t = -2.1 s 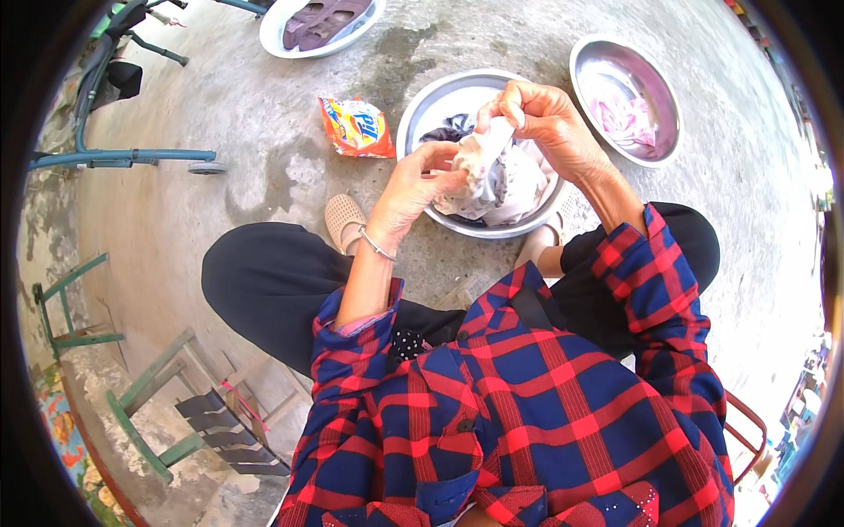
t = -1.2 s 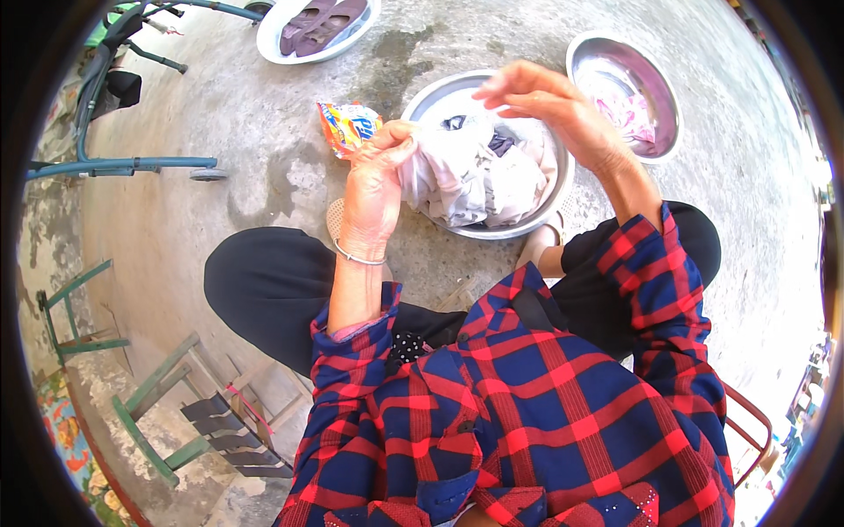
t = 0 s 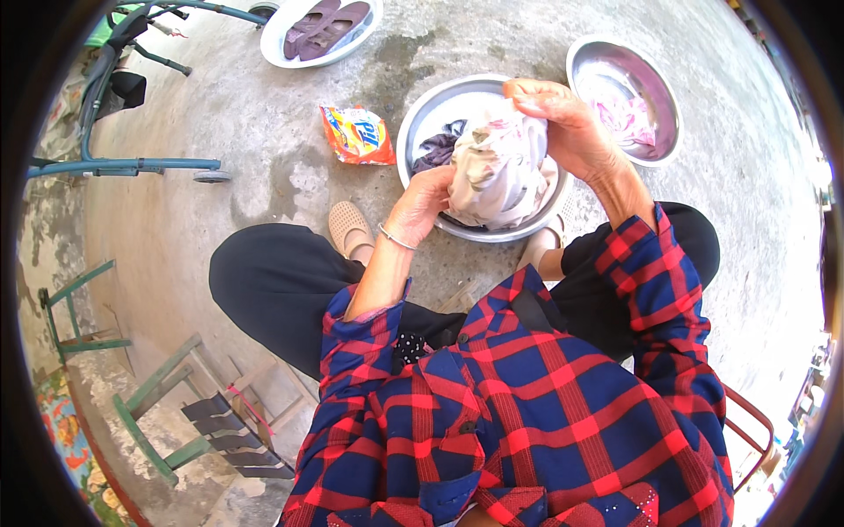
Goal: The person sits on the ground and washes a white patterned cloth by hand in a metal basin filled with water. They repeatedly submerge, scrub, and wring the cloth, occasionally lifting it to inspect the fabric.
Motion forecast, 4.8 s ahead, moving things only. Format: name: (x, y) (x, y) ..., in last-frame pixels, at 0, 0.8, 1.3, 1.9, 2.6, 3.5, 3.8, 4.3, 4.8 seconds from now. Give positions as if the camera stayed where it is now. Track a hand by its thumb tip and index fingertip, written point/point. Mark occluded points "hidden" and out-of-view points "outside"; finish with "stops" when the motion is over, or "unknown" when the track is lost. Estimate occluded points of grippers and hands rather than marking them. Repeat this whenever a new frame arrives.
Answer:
white floral-patterned cloth: (497, 165) (480, 152) (483, 166) (488, 169) (464, 156) (503, 136) (510, 133) (495, 148) (491, 150)
left hand: (457, 169)/(475, 171) (404, 143)/(403, 123) (429, 146)/(419, 137) (399, 124)/(404, 119) (394, 139)/(395, 122) (390, 140)/(394, 138) (430, 143)/(439, 134) (422, 154)/(449, 143) (424, 164)/(441, 145)
right hand: (527, 102)/(528, 117) (506, 145)/(505, 157) (508, 121)/(507, 132) (508, 124)/(513, 135) (504, 154)/(491, 144) (571, 42)/(561, 44) (548, 36)/(530, 23) (535, 62)/(515, 35) (523, 69)/(506, 53)

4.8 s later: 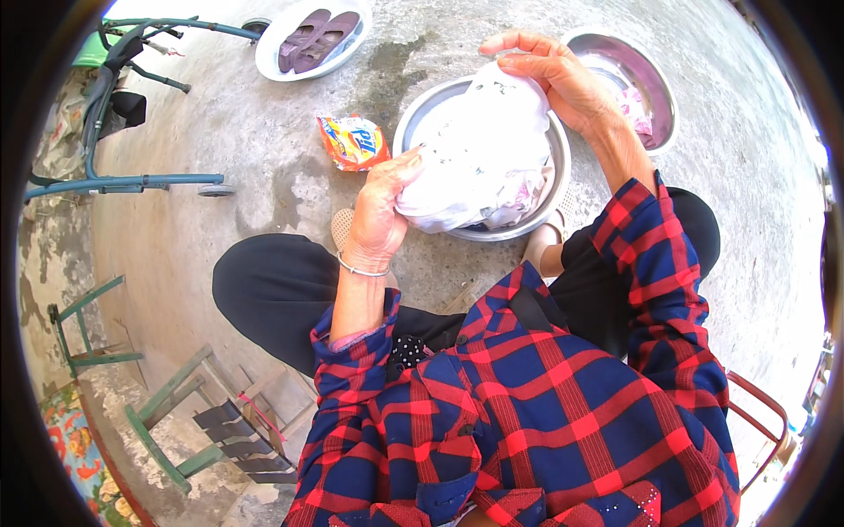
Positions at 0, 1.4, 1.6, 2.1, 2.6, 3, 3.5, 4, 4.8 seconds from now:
white floral-patterned cloth: (477, 148) (493, 134) (491, 126) (470, 128) (465, 120) (478, 139) (476, 143) (473, 148) (382, 160)
left hand: (411, 165)/(429, 146) (442, 124)/(446, 107) (420, 120)/(424, 116) (366, 119)/(372, 117) (339, 123)/(347, 127) (402, 141)/(409, 144) (387, 135)/(402, 124) (418, 166)/(423, 133) (277, 157)/(304, 110)
right hand: (503, 65)/(486, 51) (530, 58)/(490, 53) (544, 48)/(509, 42) (528, 52)/(506, 52) (521, 57)/(509, 62) (522, 51)/(512, 59) (510, 71)/(510, 77) (501, 71)/(501, 80) (464, 159)/(452, 153)

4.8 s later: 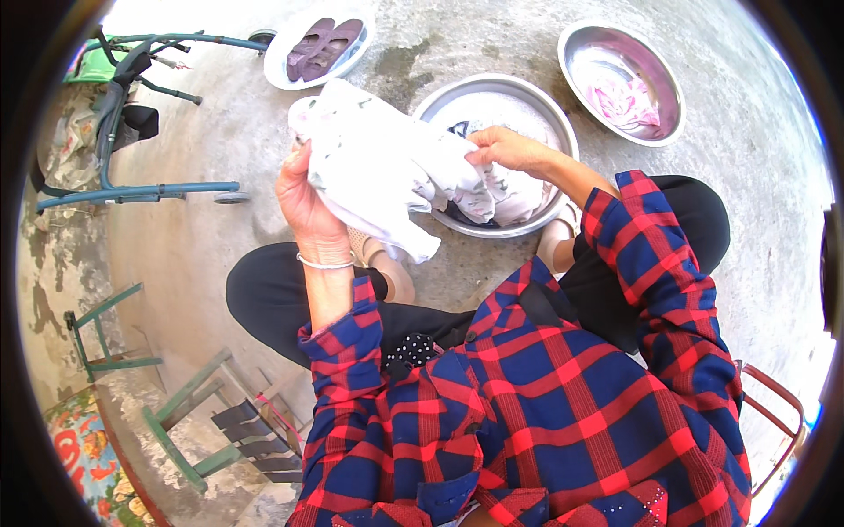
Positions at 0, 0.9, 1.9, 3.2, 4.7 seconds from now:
white floral-patterned cloth: (389, 161) (416, 138) (411, 172) (433, 123) (432, 161)
left hand: (287, 162)/(310, 117) (266, 182)/(272, 137) (322, 202)/(344, 138) (326, 140)/(325, 108) (332, 126)/(371, 110)
right hand: (471, 158)/(460, 152) (548, 71)/(536, 71) (458, 143)/(442, 123) (516, 37)/(513, 45) (486, 85)/(473, 74)

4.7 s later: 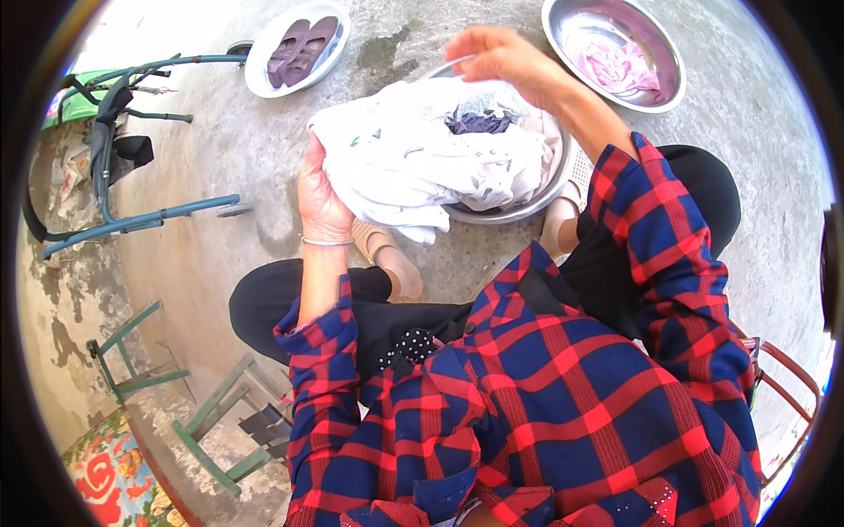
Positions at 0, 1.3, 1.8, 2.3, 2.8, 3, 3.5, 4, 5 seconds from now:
white floral-patterned cloth: (415, 155) (386, 143) (384, 151) (395, 156) (423, 154) (419, 153) (418, 165) (435, 171) (449, 164)
left hand: (308, 136)/(345, 113) (256, 158)/(278, 130) (280, 150)/(304, 124) (328, 145)/(337, 123) (382, 154)/(382, 118) (369, 145)/(371, 118) (370, 148)/(374, 130) (412, 154)/(412, 150) (433, 160)/(444, 156)
right hand: (461, 69)/(447, 59) (463, 69)/(453, 82) (457, 127)/(446, 114) (435, 149)/(441, 144) (447, 120)/(444, 126) (450, 117)/(449, 122) (446, 135)/(448, 137) (443, 140)/(446, 143) (384, 161)/(374, 164)

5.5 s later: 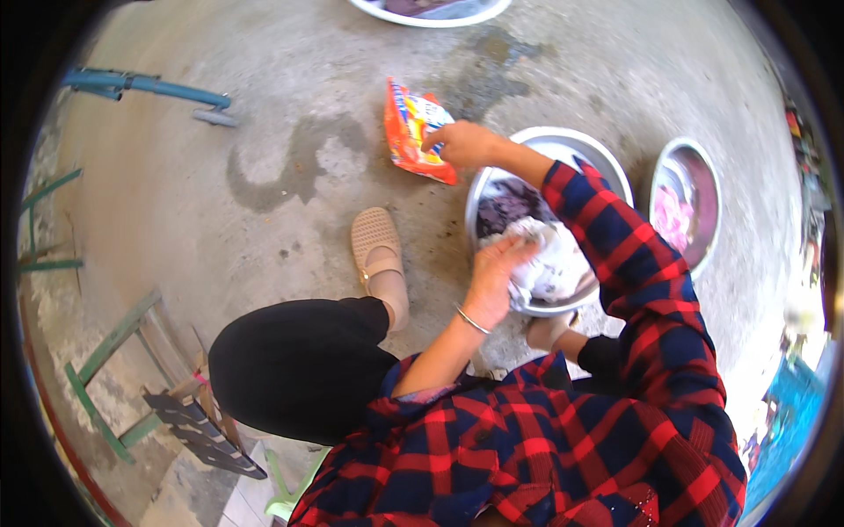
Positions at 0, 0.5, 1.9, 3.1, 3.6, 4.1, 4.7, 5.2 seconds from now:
white floral-patterned cloth: (546, 263) (571, 297) (568, 303) (567, 301) (565, 301) (565, 304) (571, 319) (565, 298)
left hand: (529, 246)/(535, 238) (561, 272)/(576, 260) (558, 278)/(567, 259) (560, 282)/(568, 262) (560, 285)/(568, 263) (563, 285)/(572, 267) (574, 289)/(580, 282) (558, 244)/(544, 258)
right hand: (440, 157)/(423, 154) (623, 315)/(604, 292) (591, 320)/(591, 279) (582, 318)/(591, 288) (576, 318)/(594, 281) (586, 314)/(595, 288) (594, 305)/(584, 280) (591, 282)/(595, 282)

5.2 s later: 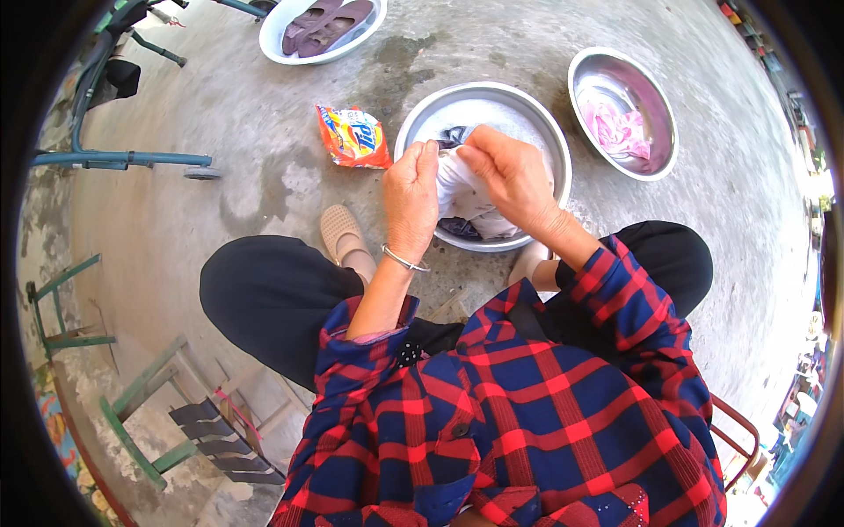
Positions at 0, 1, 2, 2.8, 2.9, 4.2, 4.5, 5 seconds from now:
white floral-patterned cloth: (462, 188) (516, 188) (464, 212) (460, 219) (459, 222) (448, 194) (447, 205) (460, 217)
left hand: (432, 145)/(435, 166) (438, 156)/(455, 174) (436, 158)/(450, 179) (431, 159)/(448, 178) (431, 158)/(448, 177) (404, 145)/(425, 151) (407, 145)/(425, 150) (429, 159)/(447, 183)
right hand: (465, 157)/(479, 161) (447, 174)/(456, 173) (449, 170)/(461, 168) (448, 168)/(460, 169) (445, 172)/(458, 173) (465, 180)/(463, 162) (448, 185)/(458, 181) (450, 168)/(462, 169)

